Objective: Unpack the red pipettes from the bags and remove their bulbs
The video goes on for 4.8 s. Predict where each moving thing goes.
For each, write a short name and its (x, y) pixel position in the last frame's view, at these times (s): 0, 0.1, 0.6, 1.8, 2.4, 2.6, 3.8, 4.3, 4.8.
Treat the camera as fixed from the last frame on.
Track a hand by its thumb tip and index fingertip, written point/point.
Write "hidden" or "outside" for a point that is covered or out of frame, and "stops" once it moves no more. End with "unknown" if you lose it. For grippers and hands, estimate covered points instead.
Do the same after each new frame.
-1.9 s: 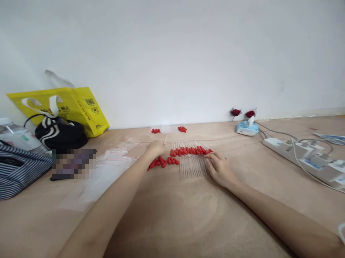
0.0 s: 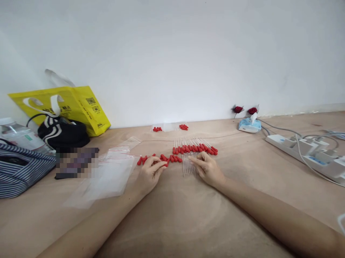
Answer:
red pipette bulb: (165, 165) (156, 156) hidden hidden hidden hidden hidden hidden hidden
clear glass pipette tube: (188, 158) (193, 151) (187, 164) hidden hidden hidden hidden hidden hidden
red pipette bulb: hidden hidden (174, 151) (171, 149) (172, 167) (175, 169) (147, 155) (139, 161) hidden
clear glass pipette tube: hidden hidden hidden (172, 141) (183, 160) (183, 167) (196, 150) (195, 164) hidden
left hand: (164, 166)/(167, 164) (154, 158)/(158, 154) (148, 156)/(144, 157) (177, 143)/(174, 141) (170, 168)/(171, 170) (173, 171)/(172, 174) (147, 157)/(150, 152) (138, 156)/(138, 158) (159, 153)/(159, 153)
right hand: (195, 163)/(188, 158) (197, 159)/(189, 153) (189, 163)/(185, 165) (197, 162)/(196, 163) (188, 168)/(192, 157) (184, 174)/(183, 163) (202, 158)/(194, 152) (197, 161)/(192, 163) (200, 159)/(198, 160)

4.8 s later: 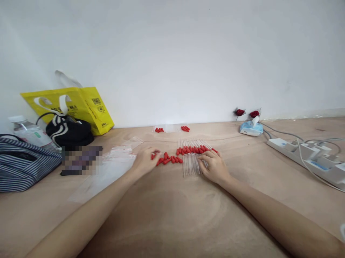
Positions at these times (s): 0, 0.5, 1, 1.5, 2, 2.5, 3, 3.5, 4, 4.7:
red pipette bulb: (178, 152) (181, 147) (174, 173) (178, 175) (178, 177) (168, 174) (152, 157) hidden hidden hidden
clear glass pipette tube: hidden hidden (185, 170) (183, 174) (184, 177) (198, 164) (202, 164) hidden hidden hidden
red pipette bulb: hidden hidden hidden hidden hidden hidden (178, 152) (178, 153) (177, 159) (176, 171)
left hand: (161, 153)/(161, 153) (185, 148)/(182, 152) (170, 175)/(172, 175) (179, 177)/(183, 174) (176, 178)/(179, 179) (168, 175)/(172, 176) (159, 155)/(156, 152) (174, 151)/(174, 153) unknown
right hand: (201, 161)/(198, 161) (203, 160)/(201, 161) (189, 174)/(185, 162) (186, 176)/(182, 174) (188, 178)/(184, 177) (200, 166)/(195, 165) (205, 160)/(199, 160) (202, 162)/(198, 163) (206, 158)/(203, 158) (186, 175)/(181, 171)

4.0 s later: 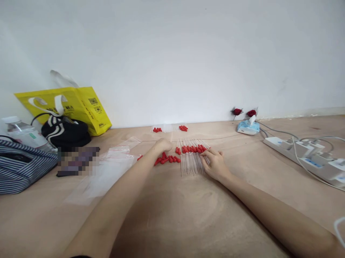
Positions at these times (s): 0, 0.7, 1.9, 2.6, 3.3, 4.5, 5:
red pipette bulb: (175, 159) (174, 171) (163, 171) (154, 147) hidden hidden hidden
clear glass pipette tube: hidden (181, 170) (196, 158) (195, 164) hidden hidden hidden
red pipette bulb: hidden (178, 150) (178, 150) (178, 150) hidden (177, 175) (164, 161)
clear glass pipette tube: hidden hidden hidden hidden hidden (183, 175) (195, 161)
right hand: (203, 157)/(200, 158) (183, 174)/(178, 170) (202, 165)/(194, 160) (198, 161)/(192, 160) (197, 160)/(196, 157) (187, 174)/(183, 176) (199, 164)/(194, 161)

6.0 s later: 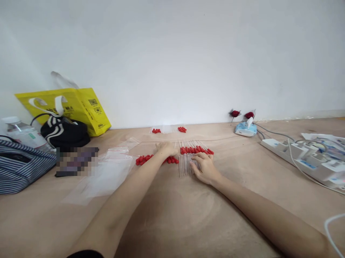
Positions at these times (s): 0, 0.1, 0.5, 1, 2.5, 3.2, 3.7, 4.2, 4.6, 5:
red pipette bulb: (171, 165) (170, 166) (169, 171) (173, 174) (137, 161) (140, 162) hidden hidden hidden hidden
clear glass pipette tube: (175, 145) (173, 144) (179, 168) (178, 174) (204, 163) hidden hidden hidden hidden hidden
red pipette bulb: hidden hidden hidden hidden hidden (206, 153) (205, 150) (176, 165) (171, 173) (172, 175)
clear glass pipette tube: hidden hidden hidden hidden hidden hidden hidden (178, 154) (178, 172) (178, 175)
left hand: (175, 151)/(173, 153) (173, 148)/(170, 150) (168, 172)/(167, 173) (174, 176)/(177, 173) (136, 156)/(134, 154) (147, 160)/(147, 156) (162, 168)/(165, 168) (180, 157)/(182, 159) (172, 174)/(176, 172) (173, 176)/(174, 178)
right hand: (192, 163)/(191, 161) (194, 161)/(192, 158) (184, 173)/(180, 159) (185, 174)/(175, 172) (206, 159)/(204, 161) (203, 153)/(203, 153) (206, 148)/(204, 149) (186, 166)/(183, 164) (180, 175)/(176, 171) (182, 175)/(180, 176)

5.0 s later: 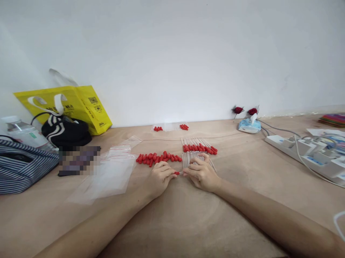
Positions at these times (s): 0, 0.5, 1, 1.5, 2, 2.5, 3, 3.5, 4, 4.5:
red pipette bulb: (176, 173) (166, 167) (131, 157) (133, 160) stops
clear glass pipette tube: (182, 173) (196, 162) (207, 162) hidden hidden hidden hidden hidden hidden hidden
red pipette bulb: hidden hidden hidden hidden (204, 146) (192, 157) (187, 175) (186, 179) (187, 179) (207, 150)
clear glass pipette tube: hidden hidden hidden hidden hidden (180, 155) (179, 175) (179, 179) (179, 179) (177, 159)
left hand: (176, 174)/(178, 176) (164, 167)/(168, 166) (137, 156)/(134, 156) (139, 153)/(138, 152) (170, 171)/(170, 174) (168, 170)/(174, 163) (176, 176)/(177, 177) (175, 177)/(176, 181) (172, 175)/(173, 180) (173, 164)/(178, 158)
right hand: (186, 173)/(183, 174) (199, 163)/(195, 163) (209, 158)/(203, 155) (200, 160)/(199, 156) (201, 145)/(204, 149) (197, 158)/(196, 159) (187, 178)/(185, 174) (188, 180)/(188, 181) (192, 179)/(193, 182) (207, 155)/(204, 152)

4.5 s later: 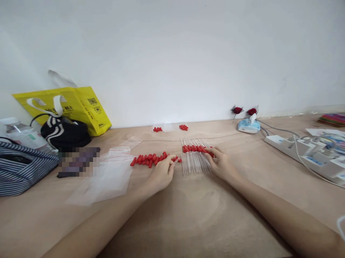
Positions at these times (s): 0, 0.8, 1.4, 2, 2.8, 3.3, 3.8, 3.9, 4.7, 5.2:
clear glass pipette tube: (176, 160) (184, 156) hidden hidden hidden hidden hidden hidden hidden hidden
red pipette bulb: hidden hidden (187, 164) (181, 176) (195, 166) (212, 157) (213, 158) (214, 159) (211, 158) hidden
clear glass pipette tube: hidden hidden (176, 166) (173, 177) (166, 171) (176, 157) (184, 160) (183, 161) (178, 165) (178, 165)
glass pipette with red bulb: hidden hidden hidden hidden hidden hidden hidden hidden (215, 148) (196, 156)
left hand: (173, 164)/(178, 158) (184, 154)/(185, 153) (168, 170)/(170, 162) (173, 174)/(172, 178) (161, 169)/(162, 171) (178, 153)/(179, 153) (186, 155)/(185, 151) (184, 156)/(183, 152) (179, 162)/(178, 161) (169, 164)/(172, 155)
right hand: (207, 156)/(203, 153) (207, 150)/(209, 151) (190, 166)/(188, 164) (186, 177)/(182, 177) (196, 168)/(193, 167) (213, 153)/(213, 155) (213, 156)/(216, 160) (214, 154)/(216, 159) (212, 146)/(215, 153) (198, 157)/(198, 156)

